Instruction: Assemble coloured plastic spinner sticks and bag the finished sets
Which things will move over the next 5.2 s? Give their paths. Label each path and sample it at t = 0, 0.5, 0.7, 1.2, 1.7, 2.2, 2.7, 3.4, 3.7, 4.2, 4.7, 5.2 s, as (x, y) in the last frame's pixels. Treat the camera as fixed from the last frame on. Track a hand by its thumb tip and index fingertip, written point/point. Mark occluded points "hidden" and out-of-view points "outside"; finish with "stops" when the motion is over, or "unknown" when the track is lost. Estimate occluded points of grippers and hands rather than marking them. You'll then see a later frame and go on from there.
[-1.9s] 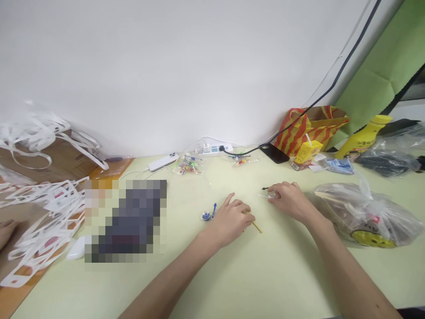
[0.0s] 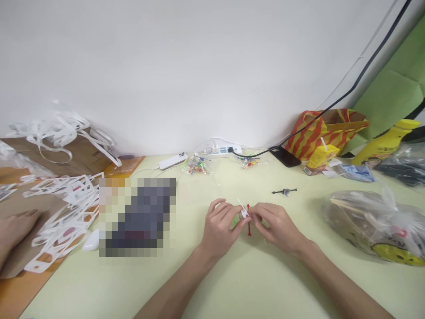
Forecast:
white spinner arrow stick: (243, 208) (241, 209) (242, 211) (292, 211) (270, 207) (271, 220) stops
white suction cup base: (244, 214) (243, 214) (243, 216) (238, 227) (261, 216) (264, 215) (263, 218) hidden hidden hidden hidden hidden
black spinner arrow stick: (284, 191) (284, 191) (284, 191) (284, 191) (284, 191) (285, 191) (278, 189) (252, 216) (248, 219) (245, 223) (251, 227) (244, 213)
black suction cup base: (286, 192) (286, 192) (286, 192) (286, 192) (286, 192) hidden hidden (255, 214) (249, 219) (247, 220) (247, 225) (246, 220)
left hand: (248, 218)/(246, 215) (247, 217)/(244, 216) (247, 219)/(246, 220) (239, 222)/(242, 229) (265, 222)/(266, 215) (269, 225)/(266, 213) (249, 221)/(253, 212) (247, 221)/(253, 209) (251, 224)/(256, 214) (251, 223)/(255, 215) (248, 224)/(250, 222) (243, 220)/(250, 215)
right hand: (255, 218)/(249, 220) (252, 221)/(247, 220) (252, 220)/(247, 220) (281, 201)/(278, 207) (278, 211)/(283, 217) (287, 190)/(282, 192) (278, 193)/(277, 186) (260, 212)/(257, 212) (254, 217)/(252, 220) (254, 211)/(254, 215) (255, 211)/(255, 206) (249, 224)/(248, 231)

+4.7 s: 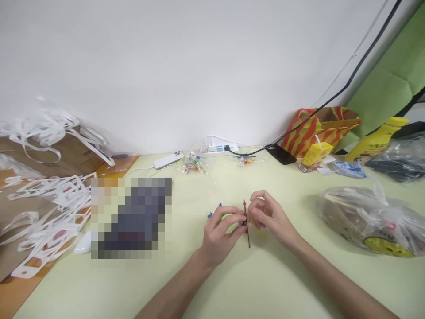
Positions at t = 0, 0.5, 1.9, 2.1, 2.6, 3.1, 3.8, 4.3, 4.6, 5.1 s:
black spinner arrow stick: (247, 226) (240, 211) (246, 212) (251, 197) (275, 196) (284, 214) stops
black suction cup base: (243, 223) (243, 218) (243, 214) (235, 216) (265, 204) (273, 210) stops
blue suction cup base: (210, 215) (210, 215) (210, 215) (210, 215) (210, 215) (210, 215) (212, 218) (211, 217) (210, 216) (204, 210)
left hand: (245, 222)/(247, 221) (240, 219)/(247, 214) (241, 214)/(243, 212) (233, 213)/(237, 214) (268, 210)/(272, 206) (280, 218)/(278, 199) (214, 225)/(216, 214) (213, 221)/(215, 221) (211, 215)/(211, 220) (206, 210)/(206, 213)
right hand: (251, 210)/(252, 204) (245, 222)/(245, 229) (250, 216)/(244, 220) (261, 203)/(257, 209) (280, 206)/(281, 211) (284, 210)/(292, 223) (223, 219)/(215, 216) (228, 219)/(224, 221) (227, 219)/(220, 222) (221, 218)/(216, 221)

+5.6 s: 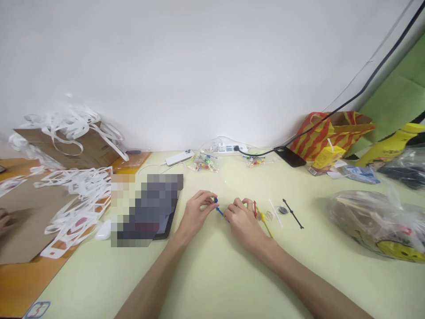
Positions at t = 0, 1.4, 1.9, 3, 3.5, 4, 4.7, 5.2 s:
blue spinner arrow stick: (220, 212) (237, 213) (238, 217) (222, 213) stops
blue suction cup base: (215, 200) (230, 214) (233, 219) (219, 212) stops
green suction cup base: hidden hidden hidden (240, 213) (241, 209) (232, 216) (226, 209) (226, 208)
left hand: (218, 203)/(218, 199) (232, 220)/(232, 213) (234, 224)/(234, 218) (220, 217)/(222, 212) (222, 216)/(224, 209) (230, 220)/(237, 215) (228, 214)/(229, 207) (228, 214)/(229, 207)
right hand: (235, 217)/(228, 221) (232, 219)/(238, 217) (232, 222)/(235, 218) (242, 215)/(242, 216) (240, 212)/(239, 209) (234, 220)/(233, 218) (245, 214)/(245, 222) (246, 209)/(241, 215)

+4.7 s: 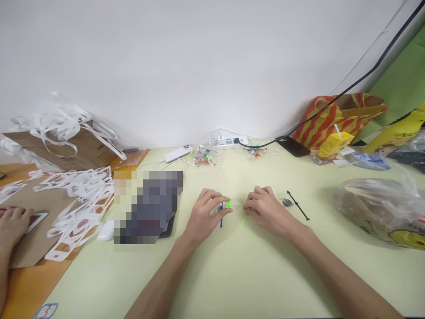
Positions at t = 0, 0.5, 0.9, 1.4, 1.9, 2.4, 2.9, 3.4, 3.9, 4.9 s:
green spinner arrow stick: (245, 219) (239, 214) (233, 217) (231, 218) (233, 220) (238, 224) (235, 209) (234, 212) (236, 214) (241, 219)
green suction cup base: (228, 205) (229, 204) (229, 205) (235, 210) (237, 212) (237, 215) (236, 206) stops
red suction cup base: hidden hidden hidden hidden hidden hidden (257, 207) (257, 206) (245, 207) (239, 211)
left hand: (230, 210)/(230, 203) (229, 210)/(231, 202) (230, 212)/(230, 203) (232, 215)/(237, 209) (235, 216)/(241, 211) (236, 218)/(241, 215) (232, 209)/(235, 205) (234, 216)/(237, 208) (241, 220)/(250, 213) (239, 216)/(243, 208)
right hand: (248, 208)/(248, 217) (248, 203)/(243, 210) (242, 210)/(241, 215) (242, 211)/(239, 216) (241, 211)/(241, 214) (242, 210)/(242, 213) (256, 194)/(259, 199) (252, 209)/(256, 212) (247, 218)/(244, 208) (266, 203)/(266, 213)

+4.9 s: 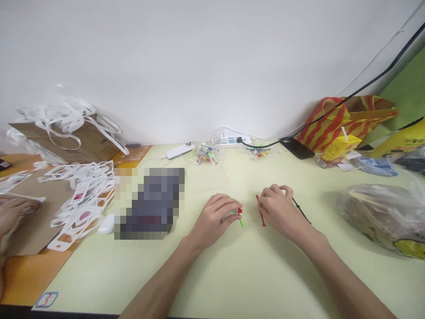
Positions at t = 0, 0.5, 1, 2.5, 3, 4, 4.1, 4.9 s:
red spinner arrow stick: (261, 212) (245, 209) (245, 208) (250, 216) (247, 209) stops
yellow suction cup base: (269, 211) (269, 211) (269, 211) (269, 211) (269, 211) (260, 199) (255, 205) (244, 215)
left hand: (239, 217)/(243, 208) (239, 215)/(242, 206) (239, 216)/(240, 208) (240, 219)/(246, 216) (242, 213)/(244, 207) (242, 213)/(244, 199) (247, 218)/(250, 200) (247, 222)/(244, 215)
right hand: (267, 205)/(267, 215) (247, 205)/(245, 211) (243, 210)/(244, 209) (238, 218)/(246, 215) (263, 201)/(266, 206) (258, 204)/(258, 203) (253, 210)/(253, 205) (268, 207)/(267, 210)

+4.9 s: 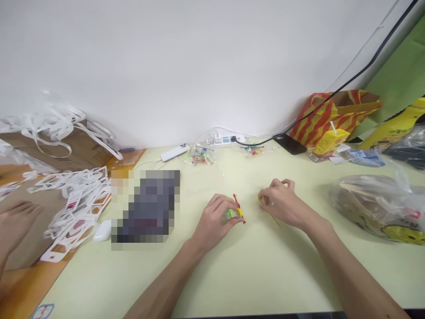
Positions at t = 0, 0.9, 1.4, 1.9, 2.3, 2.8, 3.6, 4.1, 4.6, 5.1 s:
white suction cup base: hidden hidden hidden hidden hidden (279, 206) (265, 207) (259, 217) (254, 211) (251, 207)
yellow spinner arrow stick: (272, 214) (248, 224) (243, 224) (245, 224) (251, 219) (252, 204) hidden hidden (252, 212) (252, 212)
yellow suction cup base: (239, 213) (238, 210) (240, 216) (242, 220) (248, 215) (249, 199) hidden hidden hidden hidden
left hand: (242, 219)/(239, 213) (238, 215)/(238, 208) (243, 221)/(242, 213) (244, 225)/(245, 218) (246, 220)/(249, 212) (250, 205)/(255, 199) (263, 219)/(265, 205) (257, 215)/(270, 210) (259, 212)/(257, 210) (248, 206)/(255, 207)
right hand: (263, 203)/(263, 207) (247, 222)/(243, 220) (244, 220)/(243, 223) (244, 220)/(246, 222) (254, 205)/(260, 208) (272, 200)/(275, 199) (263, 203)/(268, 208) (262, 211)/(267, 210) (279, 193)/(278, 197) (277, 195)/(278, 203)

